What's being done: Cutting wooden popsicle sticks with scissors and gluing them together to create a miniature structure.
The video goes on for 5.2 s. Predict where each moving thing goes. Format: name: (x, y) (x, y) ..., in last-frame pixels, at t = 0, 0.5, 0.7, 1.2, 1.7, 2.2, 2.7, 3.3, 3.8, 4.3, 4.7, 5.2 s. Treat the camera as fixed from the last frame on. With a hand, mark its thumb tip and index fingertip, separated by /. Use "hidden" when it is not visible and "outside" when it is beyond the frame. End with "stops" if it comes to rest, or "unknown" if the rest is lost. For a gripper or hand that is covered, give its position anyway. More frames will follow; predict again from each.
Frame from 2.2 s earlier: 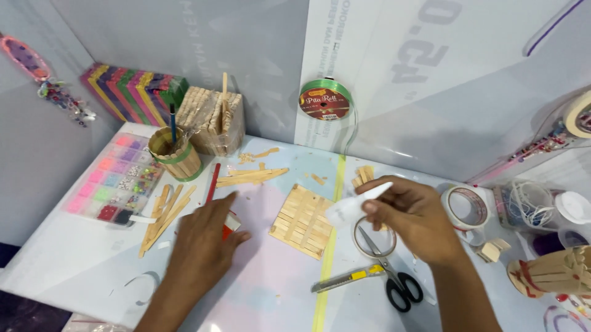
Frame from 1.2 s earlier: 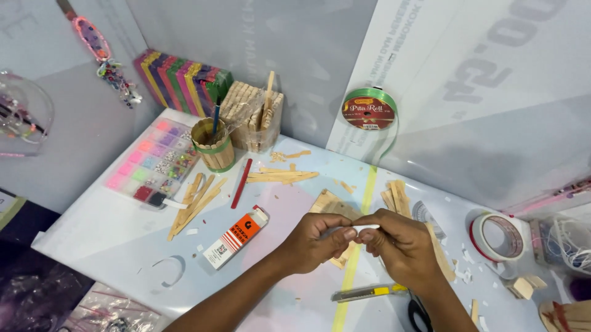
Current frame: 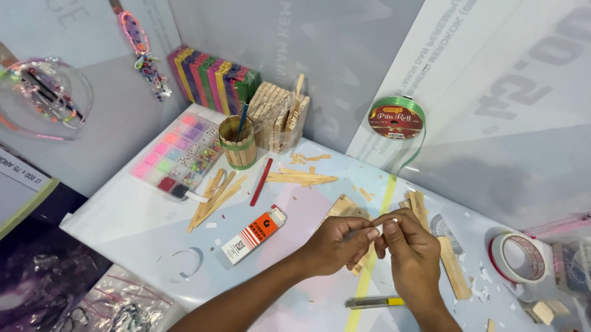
small white glue bottle: (366, 234) (367, 233) (372, 243) (369, 234) (369, 230) (369, 233) (369, 236) (367, 245) (364, 236) (357, 222) (343, 209) (339, 208)
white conical glue cap: (380, 227) (382, 226) (393, 231) (382, 224) (423, 214) (388, 268) (388, 268) (386, 266) (387, 264) stops
black-handled scissors: (463, 310) (463, 310) (463, 310) (463, 310) (463, 310) (463, 310) (463, 310) (463, 310) (463, 310) (463, 310) (463, 310) (476, 300)
left hand: (377, 232)/(376, 252) (373, 230)/(389, 228) (380, 244)/(382, 256) (376, 236)/(369, 251) (370, 233)/(378, 231) (376, 247)/(387, 247) (370, 239)/(377, 223) (375, 240)/(374, 217) (379, 241)/(367, 211) (370, 225)/(367, 201) (345, 207)/(349, 198) (345, 204)/(348, 201)
right hand: (388, 221)/(374, 229) (386, 221)/(367, 227) (403, 217)/(383, 239) (391, 219)/(381, 232) (419, 214)/(418, 215) (390, 274)/(388, 266) (387, 274)/(388, 266) (385, 274)/(389, 265) (389, 272)/(387, 260) (390, 273)/(390, 258) (450, 284)/(447, 281) outside/(439, 316)

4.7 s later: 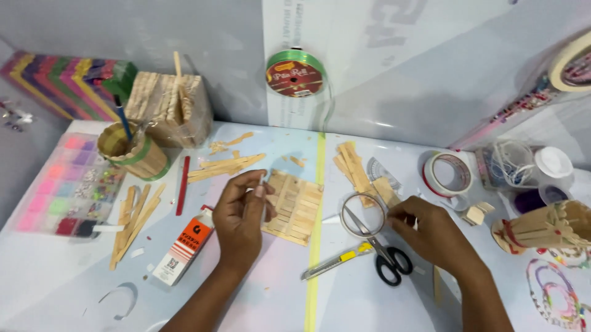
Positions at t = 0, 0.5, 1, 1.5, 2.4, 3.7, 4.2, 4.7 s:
small white glue bottle: (260, 192) (258, 191) (260, 192) (260, 197) (266, 209) (268, 213) (276, 216) (272, 212)
black-handled scissors: (380, 251) (381, 248) (408, 259) (452, 244) (301, 230) (280, 231) stops
left hand: (260, 189)/(264, 177) (262, 184)/(265, 180) (268, 187)/(275, 187) (264, 193)/(268, 186) (272, 203)/(273, 198) (276, 205)/(276, 205) (285, 210)/(285, 210) (279, 205)/(280, 207)
right hand: (392, 222)/(389, 220) (399, 269)/(391, 254) (427, 287)/(424, 259) (473, 270)/(455, 239) (319, 255)/(309, 223) (297, 250)/(296, 218) (294, 253)/(300, 216) (298, 239)/(299, 226)

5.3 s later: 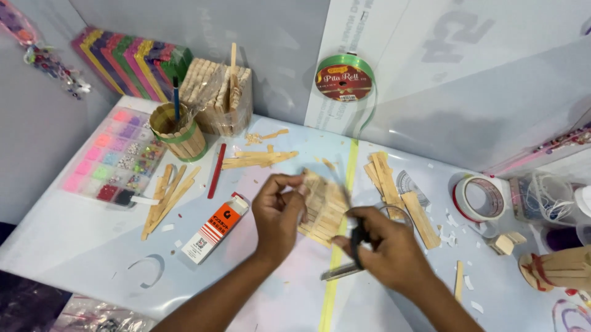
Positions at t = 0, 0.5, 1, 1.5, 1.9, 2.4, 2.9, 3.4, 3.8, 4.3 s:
small white glue bottle: (295, 195) (301, 201) (304, 203) (305, 192) (312, 196) (318, 203) stops
black-handled scissors: (354, 221) (416, 228) (437, 250) stops
yellow and silver utility knife: (342, 272) (342, 272) (360, 265) (362, 265) (375, 226) (372, 216) (356, 210) (352, 210) stops
left hand: (305, 189)/(304, 189) (313, 190)/(311, 196) (313, 197)/(315, 199) (307, 190)/(316, 194) (314, 194)/(320, 200) (319, 202)/(325, 203) (322, 206)/(326, 205) (322, 206)/(329, 206) (328, 208)/(325, 222) (324, 205)/(321, 220)
right hand: (336, 246)/(345, 220) (405, 250)/(427, 245) (384, 264)/(383, 256) (372, 269)/(375, 267) (374, 242)/(360, 220) (370, 228)/(365, 213) (357, 217)/(351, 195) (356, 219)/(348, 195) (355, 218)/(348, 196) (352, 214)/(347, 195)

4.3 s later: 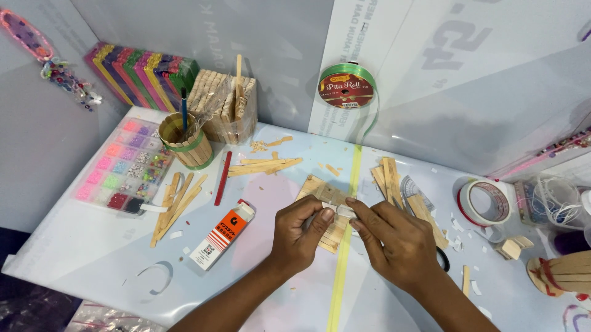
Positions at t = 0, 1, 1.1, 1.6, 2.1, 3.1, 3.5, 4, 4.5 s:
small white glue bottle: (323, 210) (317, 220) (317, 222) (316, 218) (310, 213) (317, 222) stops
yellow and silver utility knife: (352, 214) (358, 212) (358, 212) (379, 225) (404, 208) (410, 200) (425, 171) (415, 164) (418, 166)
left hand: (328, 211)/(325, 226) (314, 219)/(339, 226) (314, 222)/(339, 226) (304, 210)/(340, 217) (309, 217)/(335, 205) (337, 233)/(338, 188) stops
right hand: (356, 220)/(351, 201) (361, 223)/(358, 198) (361, 224)/(358, 198) (380, 212)/(356, 208) (404, 210)/(389, 198) (418, 199)/(405, 196) (430, 176)/(424, 165) (422, 172)/(414, 162) (430, 176)/(421, 164)

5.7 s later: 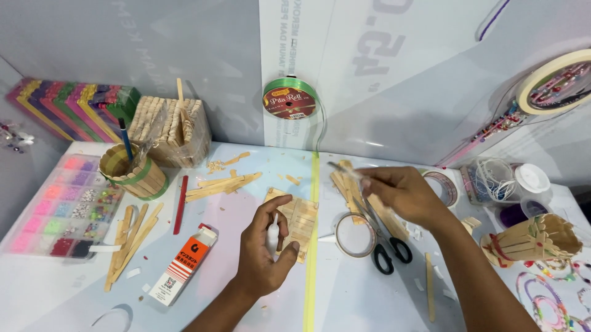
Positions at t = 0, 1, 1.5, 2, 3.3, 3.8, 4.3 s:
small white glue bottle: (272, 236) (272, 236) (273, 237) (267, 239) (268, 227) (295, 224) (347, 217)
yellow and silver utility knife: (356, 176) (366, 163) (387, 172) (385, 180) (395, 195) stops
left hand: (295, 244)/(289, 201) (295, 245)/(289, 201) (294, 246)/(288, 199) (300, 243)/(275, 195) (311, 247)/(255, 180) (313, 272)/(254, 192) (297, 223)/(296, 200)
right hand: (363, 182)/(354, 184) (375, 171)/(369, 164) (393, 178)/(392, 180) (390, 187)/(392, 182) (288, 260)/(280, 237) (293, 235)/(303, 221) (341, 227)/(353, 222)

